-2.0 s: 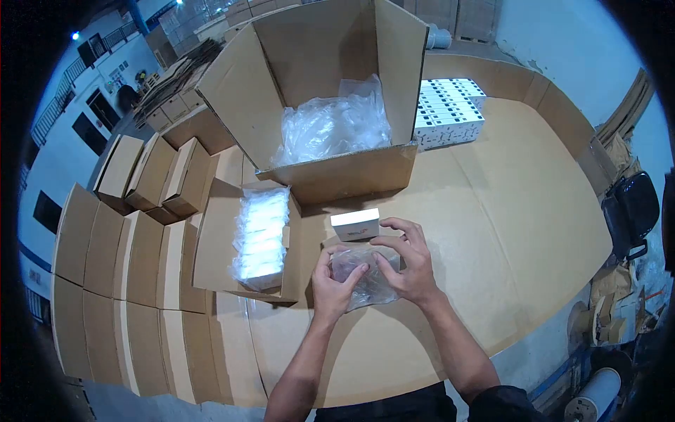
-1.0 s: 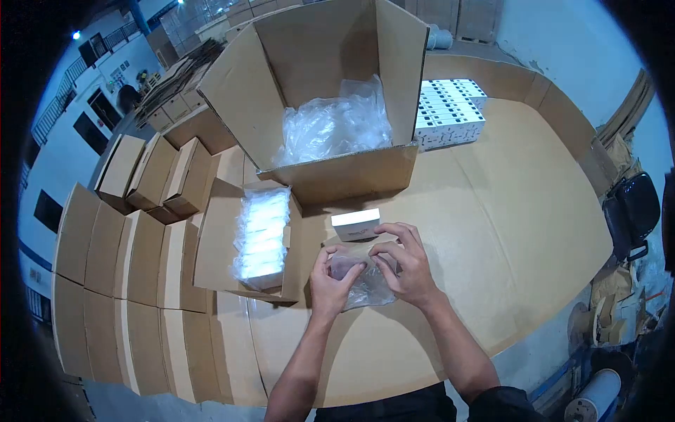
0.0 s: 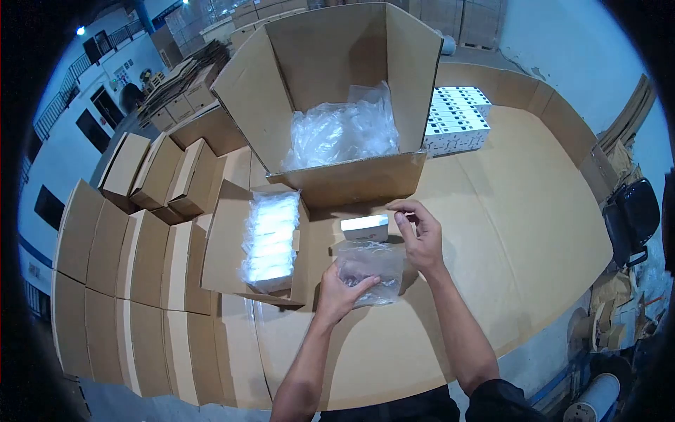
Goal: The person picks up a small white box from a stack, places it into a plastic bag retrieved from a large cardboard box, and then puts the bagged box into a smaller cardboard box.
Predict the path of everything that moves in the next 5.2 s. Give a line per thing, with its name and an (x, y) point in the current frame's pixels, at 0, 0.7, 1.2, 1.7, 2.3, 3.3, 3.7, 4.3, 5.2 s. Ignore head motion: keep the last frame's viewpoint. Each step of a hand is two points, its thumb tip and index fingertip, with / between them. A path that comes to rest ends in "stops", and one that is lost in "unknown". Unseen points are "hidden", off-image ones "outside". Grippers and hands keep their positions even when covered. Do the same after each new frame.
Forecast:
small white box with logo: (365, 228) (370, 224) (391, 203) (383, 229) (377, 244) (367, 242) (369, 258) stops
clear plastic bag: (369, 272) (368, 271) (368, 270) (369, 274) (370, 278) (367, 276) (367, 267) (368, 259) (363, 254)
left hand: (378, 279)/(364, 262) (377, 277)/(364, 261) (377, 279)/(361, 258) (377, 278)/(363, 260) (376, 278)/(364, 259) (332, 252)/(349, 250) (332, 252)/(349, 248) (334, 254)/(351, 246) (357, 255)/(349, 241)
right hand: (394, 220)/(390, 210) (385, 229)/(383, 212) (414, 215)/(421, 211) (408, 228)/(416, 223) (401, 232)/(406, 228) (381, 258)/(383, 216) (384, 252)/(380, 233) (392, 244)/(387, 242) (381, 252)/(376, 239)

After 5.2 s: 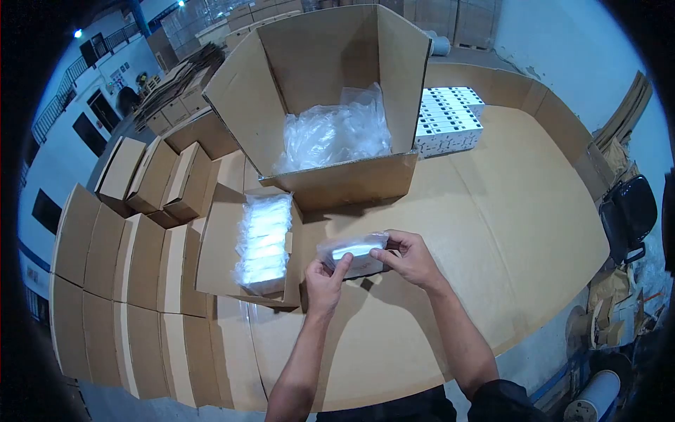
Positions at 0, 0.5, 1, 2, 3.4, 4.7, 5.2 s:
small white box with logo: (359, 258) (360, 262) (358, 261) (360, 260) (371, 260) (260, 272) (250, 287)
clear plastic bag: (355, 255) (357, 260) (354, 259) (354, 259) (367, 261) (254, 271) (245, 287)
left hand: (350, 256)/(342, 242) (346, 258)/(346, 255) (343, 253)/(338, 251) (343, 252)/(330, 245) (356, 266)/(346, 254) (332, 360)/(327, 340) (332, 360)/(326, 341)
right hand: (373, 253)/(368, 241) (376, 255)/(372, 253) (375, 250)/(383, 250) (377, 260)/(368, 247) (390, 259)/(378, 242) (289, 289)/(282, 268) (284, 303)/(258, 285)

